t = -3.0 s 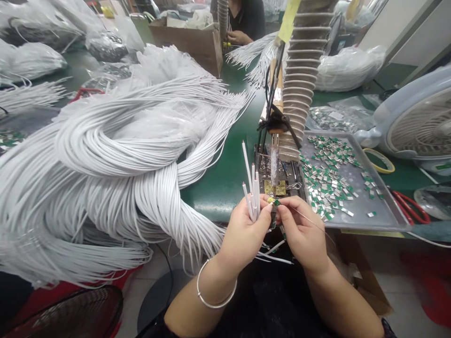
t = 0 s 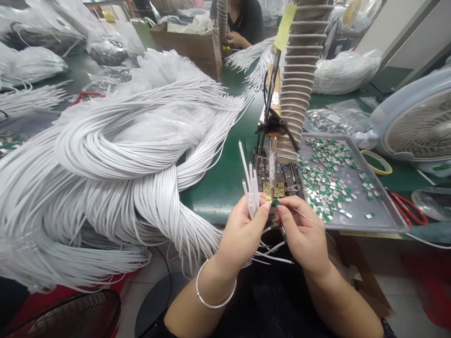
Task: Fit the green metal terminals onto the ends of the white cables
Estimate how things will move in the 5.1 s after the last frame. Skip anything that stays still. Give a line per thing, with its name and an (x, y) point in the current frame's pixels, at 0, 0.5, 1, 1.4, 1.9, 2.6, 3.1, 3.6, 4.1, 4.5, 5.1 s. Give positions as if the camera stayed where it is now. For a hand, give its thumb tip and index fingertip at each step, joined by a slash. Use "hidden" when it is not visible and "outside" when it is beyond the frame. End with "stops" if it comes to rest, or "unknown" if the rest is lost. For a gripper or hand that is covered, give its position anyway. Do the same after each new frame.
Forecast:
handful of white cables: (251, 195) (252, 197) (252, 195) (251, 197) (251, 198) (256, 206) (255, 201) (253, 199) (252, 197) (252, 199) (252, 203)
thin solder wire: (302, 215) (300, 216) (301, 215) (299, 217) (298, 221) (297, 223) (303, 220) (298, 219) stops
left hand: (271, 201)/(268, 207) (270, 202)/(269, 208) (271, 201)/(268, 207) (269, 203)/(268, 204) (272, 203)/(268, 208) (274, 214)/(273, 221) (270, 209)/(272, 215) (270, 205)/(269, 211) (269, 204)/(269, 211) (269, 206)/(268, 212) (269, 206)/(268, 218)
right hand: (281, 208)/(276, 206) (279, 209)/(275, 207) (279, 209)/(275, 206) (278, 209)/(275, 208) (275, 212)/(275, 212) (286, 213)/(275, 206) (291, 215)/(283, 210) (286, 212)/(276, 209) (285, 211)/(275, 208) (283, 214)/(274, 210) (286, 214)/(277, 212)

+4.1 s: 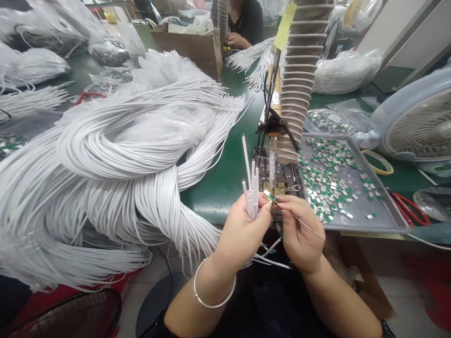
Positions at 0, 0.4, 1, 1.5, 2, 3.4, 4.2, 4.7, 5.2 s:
handful of white cables: (252, 197) (252, 199) (252, 203) (253, 203) (251, 201) (252, 227) (304, 248) (284, 244) (286, 266)
green metal terminal: (270, 196) (269, 198) (271, 203) (273, 201) (273, 201) (282, 269) hidden hidden hidden
thin solder wire: (298, 220) (298, 221) (298, 221) (299, 221) (299, 220) hidden (361, 246) (345, 244) (343, 287)
left hand: (270, 204)/(269, 211) (269, 206)/(269, 213) (269, 206)/(268, 218) (269, 202)/(270, 210) (268, 201)/(270, 209) (262, 230)/(269, 235) (307, 243)/(303, 254) (296, 237)/(295, 249) (302, 261)/(295, 272)
right hand: (285, 211)/(275, 208) (284, 214)/(275, 210) (286, 215)/(277, 212) (284, 211)/(276, 208) (284, 209)/(276, 206) (320, 250)/(310, 245) (336, 234)/(332, 238) (329, 244)/(319, 241) (323, 281)/(305, 278)

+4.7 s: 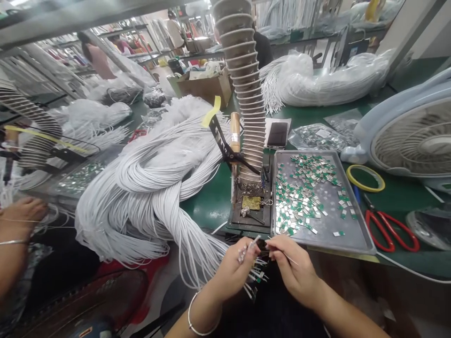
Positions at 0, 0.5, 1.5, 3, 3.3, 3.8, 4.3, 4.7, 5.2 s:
handful of white cables: (247, 251) (234, 267) (215, 235) (222, 231) (221, 230) (223, 227) (222, 221) (223, 219) (223, 217)
green metal terminal: hidden hidden hidden (240, 225) (239, 224) (240, 223) (239, 217) stops
thin solder wire: (288, 257) (269, 290) (312, 238) (260, 242) (258, 240) (260, 242) (254, 237) (253, 234) (252, 234)
left hand: (255, 246)/(258, 257) (247, 265)/(246, 275) (227, 235)/(228, 238) (235, 227)/(238, 227) (234, 226)/(238, 228) (238, 226)/(236, 227) (238, 219)/(237, 221) (238, 219)/(236, 217) (237, 216)/(237, 214)
right hand: (276, 256)/(264, 251) (257, 283)/(239, 276) (295, 221)/(291, 219) (248, 231)/(243, 228) (246, 229)/(241, 227) (255, 230)/(246, 217) (251, 236)/(241, 230) (250, 233)/(239, 227) (248, 231)/(238, 225)

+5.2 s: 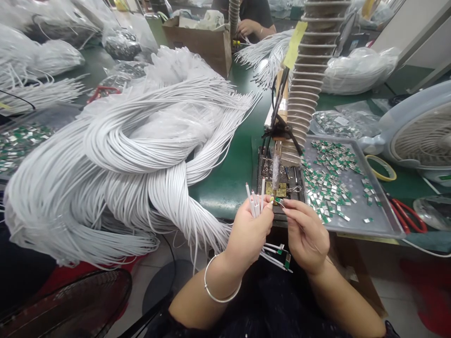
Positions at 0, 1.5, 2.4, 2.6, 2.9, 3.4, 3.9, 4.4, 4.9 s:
handful of white cables: (255, 204) (256, 204) (256, 214) (255, 214) (255, 212) (255, 206) (256, 202) (256, 203) (255, 206)
green metal terminal: (276, 200) (277, 201) (278, 214) (276, 213) (276, 212) (272, 200) (272, 195) (272, 195) (273, 199)
left hand: (276, 203)/(271, 201) (276, 203)/(272, 201) (276, 214)/(274, 221) (272, 211)/(273, 219) (275, 215)/(274, 221) (270, 209)/(269, 216) (270, 206)/(269, 210) (271, 204)/(271, 209) (272, 208)/(269, 214)

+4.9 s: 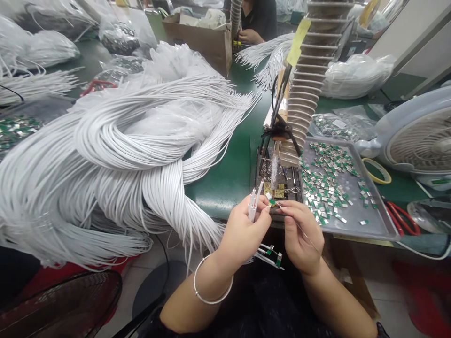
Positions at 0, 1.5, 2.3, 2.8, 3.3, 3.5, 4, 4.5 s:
handful of white cables: (253, 207) (256, 223) (253, 214) (257, 211) (257, 214) (257, 214) (256, 207) (256, 203)
green metal terminal: hidden hidden (305, 206) (277, 212) (275, 213) (274, 213) (274, 207) (275, 203)
thin solder wire: (295, 221) (342, 213) (337, 224) (306, 226) (304, 227) (304, 228) (297, 220) (300, 225)
left hand: (270, 209)/(267, 215) (269, 235)/(266, 235) (267, 218)/(261, 217) (271, 213)/(271, 214) (271, 216)/(272, 217) (271, 216)/(272, 215) (272, 210)/(271, 212) (272, 207)/(272, 207)
right hand: (287, 218)/(279, 212) (319, 198)/(316, 196) (311, 210)/(308, 206) (285, 216)/(281, 214) (283, 216)/(277, 215) (282, 217)/(277, 216) (297, 224)/(293, 213) (290, 221)/(283, 216)

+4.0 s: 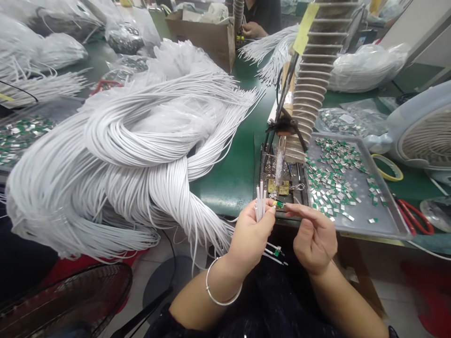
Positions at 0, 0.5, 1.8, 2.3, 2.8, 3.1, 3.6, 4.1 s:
handful of white cables: (261, 204) (261, 199) (260, 195) (260, 195) (260, 196) (259, 195) (259, 197) (260, 205)
left hand: (277, 207)/(275, 208) (277, 204)/(276, 204) (279, 199)/(275, 199) (277, 200)/(275, 200) (277, 201)/(274, 200) (276, 199)/(274, 198) (278, 201)/(274, 200) (277, 212)/(275, 216)
right hand: (302, 221)/(298, 210) (295, 218)/(288, 212) (292, 216)/(285, 209) (293, 216)/(285, 210) (292, 215)/(284, 209) (291, 215)/(284, 207) (291, 217)/(284, 210) (288, 213)/(280, 210)

